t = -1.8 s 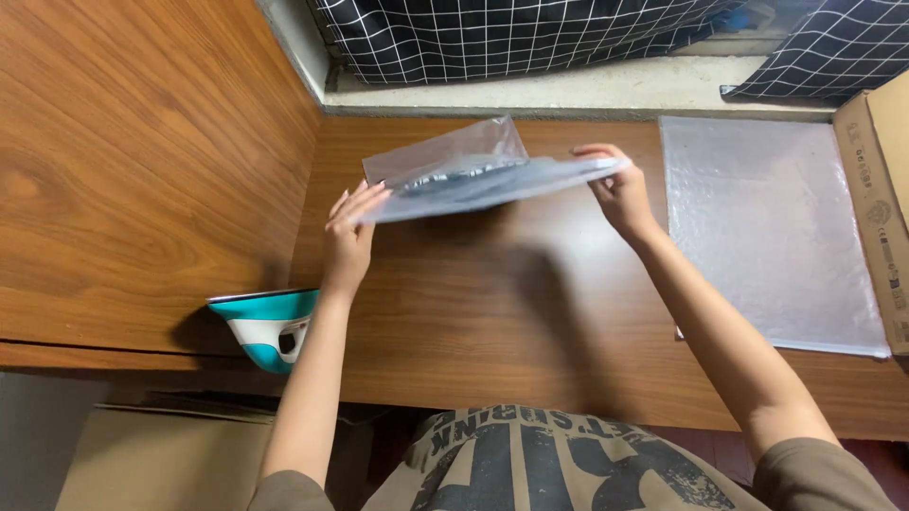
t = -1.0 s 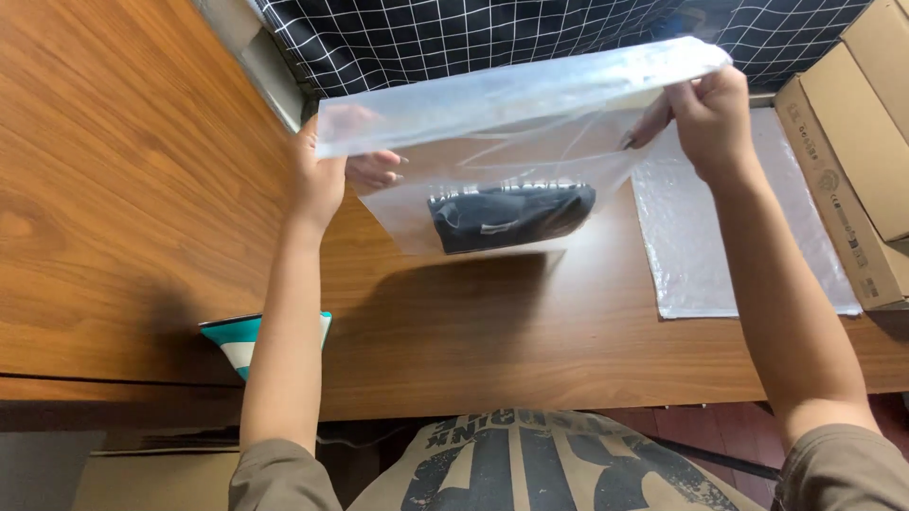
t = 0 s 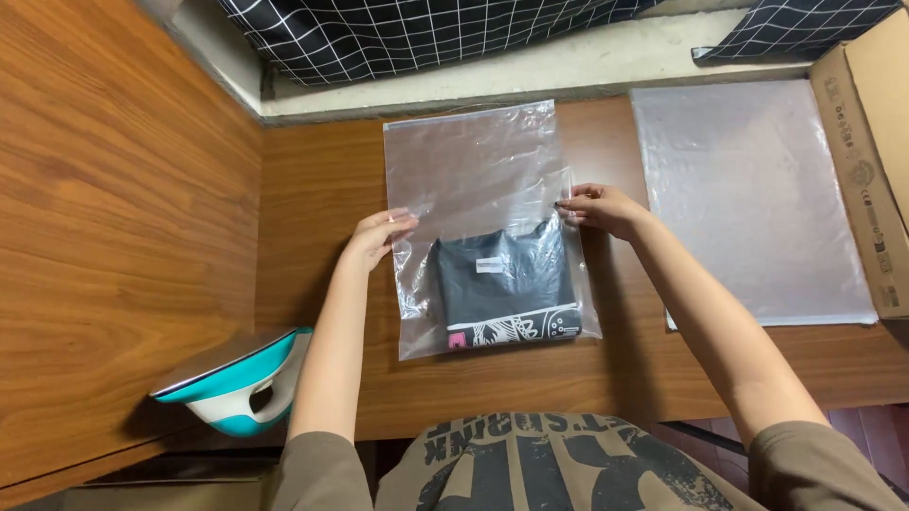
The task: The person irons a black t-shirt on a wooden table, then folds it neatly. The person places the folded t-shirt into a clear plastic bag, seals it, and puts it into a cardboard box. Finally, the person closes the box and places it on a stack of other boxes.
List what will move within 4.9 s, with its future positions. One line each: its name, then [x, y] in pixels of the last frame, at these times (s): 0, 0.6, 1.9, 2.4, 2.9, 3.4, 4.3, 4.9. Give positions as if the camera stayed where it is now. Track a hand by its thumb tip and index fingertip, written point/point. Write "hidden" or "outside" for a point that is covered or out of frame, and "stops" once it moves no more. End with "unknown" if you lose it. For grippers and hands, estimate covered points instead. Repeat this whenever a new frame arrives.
black t-shirt in clear plastic bag: [490, 255] [496, 259] [491, 278] [488, 276] [486, 277] [493, 274] [589, 168] [503, 258]
left hand: [413, 225]/[406, 209] [420, 229]/[415, 197] [485, 275]/[475, 241] [487, 274]/[476, 241] [488, 272]/[476, 239] [467, 264]/[462, 247] [441, 237]/[468, 237] [446, 279]/[433, 275]
right hand: [557, 202]/[563, 195] [557, 204]/[551, 170] [488, 284]/[492, 247] [495, 278]/[490, 248] [494, 277]/[490, 246] [561, 259]/[578, 252] [562, 205]/[567, 212] [579, 214]/[591, 195]

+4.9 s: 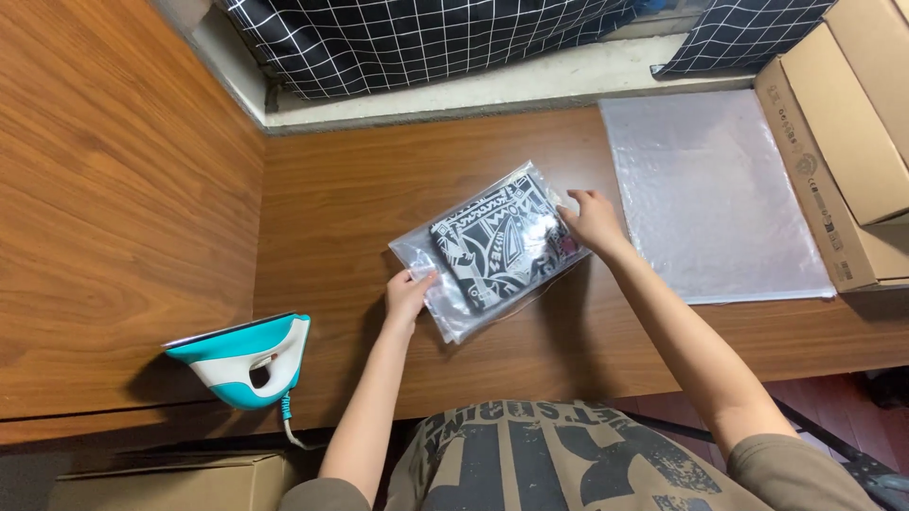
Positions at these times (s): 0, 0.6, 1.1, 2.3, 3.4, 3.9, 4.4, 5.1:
black t-shirt in clear plastic bag: [491, 251] [477, 254] [626, 264] [669, 292] hidden hidden hidden hidden
left hand: [438, 272]/[426, 271] [401, 263]/[400, 268] [552, 213]/[554, 221] [395, 351]/[395, 336] outside outside outside outside
right hand: [559, 207]/[569, 191] [538, 216]/[537, 220] [725, 274]/[726, 286] [568, 316]/[560, 291] outside outside [71, 477]/[69, 464] [48, 503]/[65, 481]

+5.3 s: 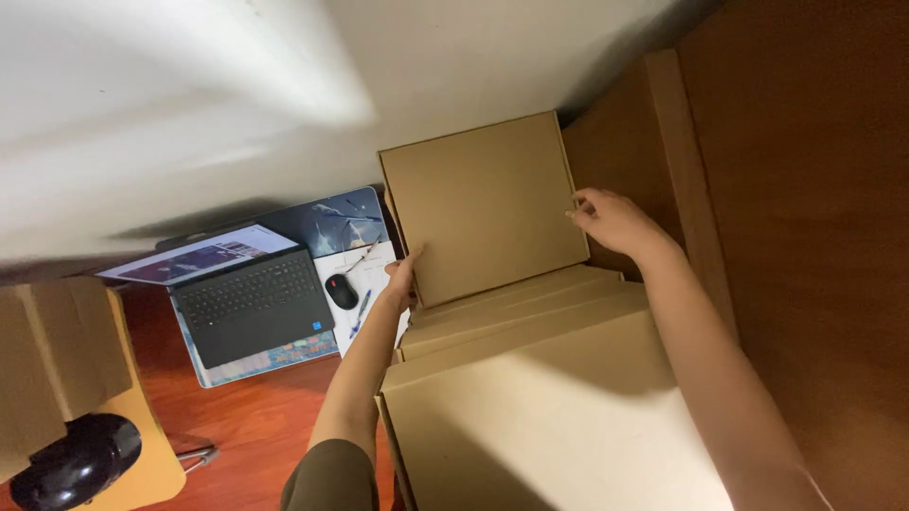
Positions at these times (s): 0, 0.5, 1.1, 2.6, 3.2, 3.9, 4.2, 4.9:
brown cardboard mailer box: [484, 207] [488, 223] [508, 287] outside outside outside outside outside
left hand: [424, 241]/[406, 262] [439, 238]/[417, 253] [347, 321]/[347, 297] outside outside outside outside outside
right hand: [575, 215]/[576, 198] [591, 191]/[586, 179] [674, 211]/[689, 185] outside outside outside outside outside

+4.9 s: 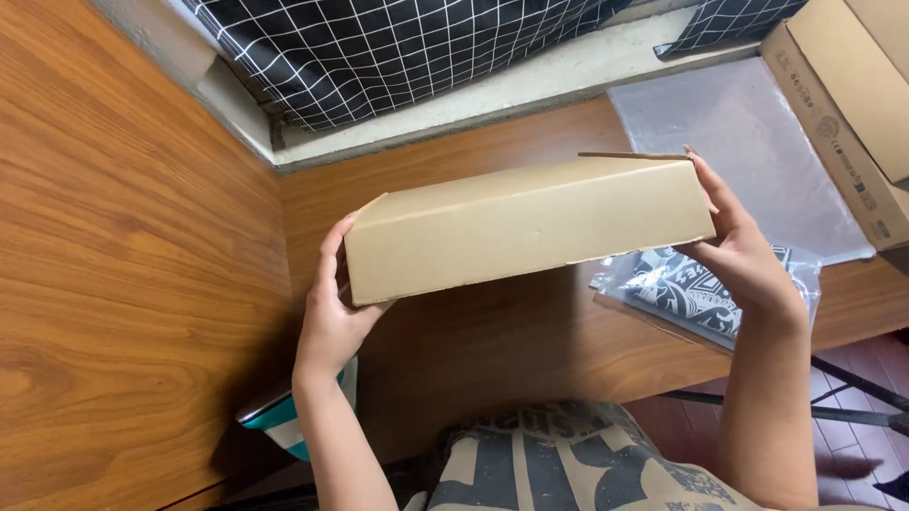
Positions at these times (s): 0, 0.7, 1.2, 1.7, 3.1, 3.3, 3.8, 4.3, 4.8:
brown cardboard mailer box: [525, 227] [512, 233] [483, 231] [475, 258] [486, 272] [486, 274] [480, 238] [472, 236] [465, 235]
left hand: [400, 294]/[352, 217] [366, 281]/[364, 258] [374, 291]/[333, 287] [348, 312]/[282, 278] [399, 330]/[362, 297] [383, 335]/[365, 295] [381, 297]/[365, 259] [388, 290]/[358, 265] [398, 279]/[360, 256]
right hand: [670, 234]/[686, 152] [684, 216]/[651, 194] [619, 256]/[610, 245] [642, 269]/[637, 226] [578, 288]/[596, 241] [597, 288]/[593, 234] [590, 249]/[587, 199] [715, 265]/[761, 249] [740, 308]/[765, 329]

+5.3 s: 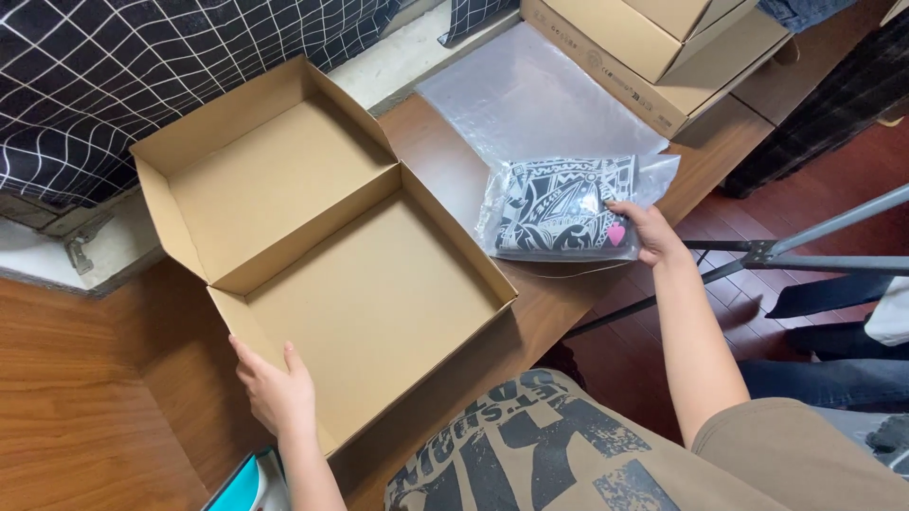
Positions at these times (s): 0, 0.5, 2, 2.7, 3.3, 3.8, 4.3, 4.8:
black t-shirt in clear plastic bag: [571, 209] [523, 148] [234, 393] stops
brown cardboard mailer box: [330, 263] [337, 269] [350, 256] [359, 250] [381, 262] [377, 246] [388, 246] [366, 220]
left hand: [285, 346]/[228, 341] [285, 345]/[230, 338] [235, 300]/[192, 296] [188, 257]/[200, 259] [240, 298]/[242, 295] [272, 315]/[271, 322] [291, 323]/[282, 322] [262, 282]/[257, 285]
right hand: [607, 204]/[603, 202] [605, 156]/[582, 129] [406, 187]/[401, 157] [385, 121]/[389, 128] [449, 158]/[443, 156] [462, 192]/[464, 182] [464, 210]/[464, 206] [438, 167]/[439, 168]

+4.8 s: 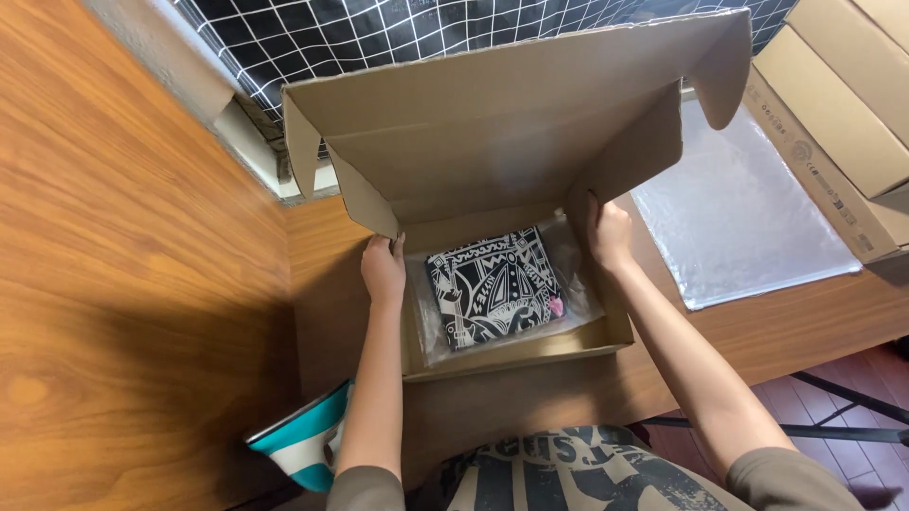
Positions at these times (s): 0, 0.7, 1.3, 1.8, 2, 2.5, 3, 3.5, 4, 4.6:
brown cardboard mailer box: [504, 220] [493, 197] [501, 241] [499, 242] [492, 237] [491, 234] [514, 223] [514, 207] [515, 208] [512, 194]
left hand: [401, 237]/[395, 238] [394, 205]/[376, 217] [369, 261]/[335, 216] [398, 321]/[407, 309] [401, 334]/[412, 322] [415, 342]/[419, 322] [390, 282]/[348, 237] [381, 265]/[364, 237] [370, 257]/[360, 251] [323, 219]/[311, 193]
right hand: [593, 197]/[592, 199] [580, 153]/[580, 150] [680, 196]/[695, 156] [653, 257]/[635, 245] [633, 277]/[614, 267] [627, 293]/[608, 268] [664, 214]/[672, 171] [677, 211]/[678, 212] [688, 192]/[696, 146] [732, 148]/[693, 118]

